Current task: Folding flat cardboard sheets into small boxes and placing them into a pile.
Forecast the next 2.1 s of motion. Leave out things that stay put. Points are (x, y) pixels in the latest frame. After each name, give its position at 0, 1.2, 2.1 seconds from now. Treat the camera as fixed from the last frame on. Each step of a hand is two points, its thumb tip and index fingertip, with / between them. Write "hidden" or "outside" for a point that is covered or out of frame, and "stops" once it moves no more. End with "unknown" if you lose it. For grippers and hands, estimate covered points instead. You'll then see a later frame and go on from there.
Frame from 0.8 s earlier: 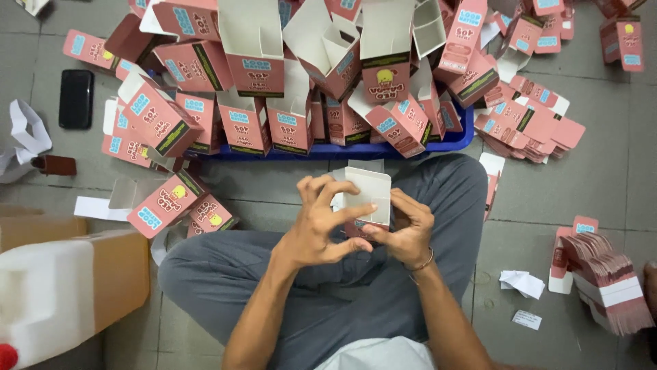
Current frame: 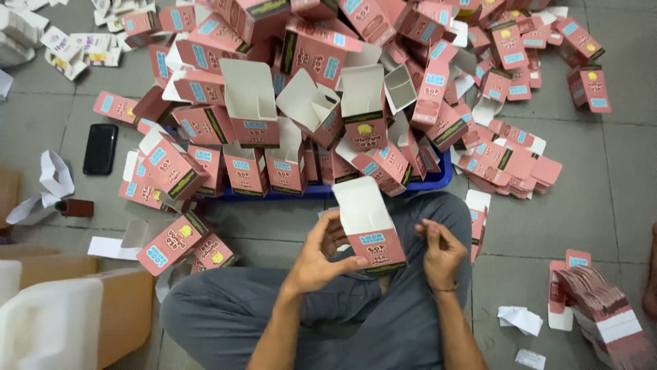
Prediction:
small pink cardboard box: (370, 228) (368, 165) hidden
left hand: (368, 266)/(357, 215) (364, 218)/(326, 158) (304, 111)/(286, 106)
right hand: (432, 223)/(421, 222) (443, 229)/(444, 235) (435, 222)/(438, 232)

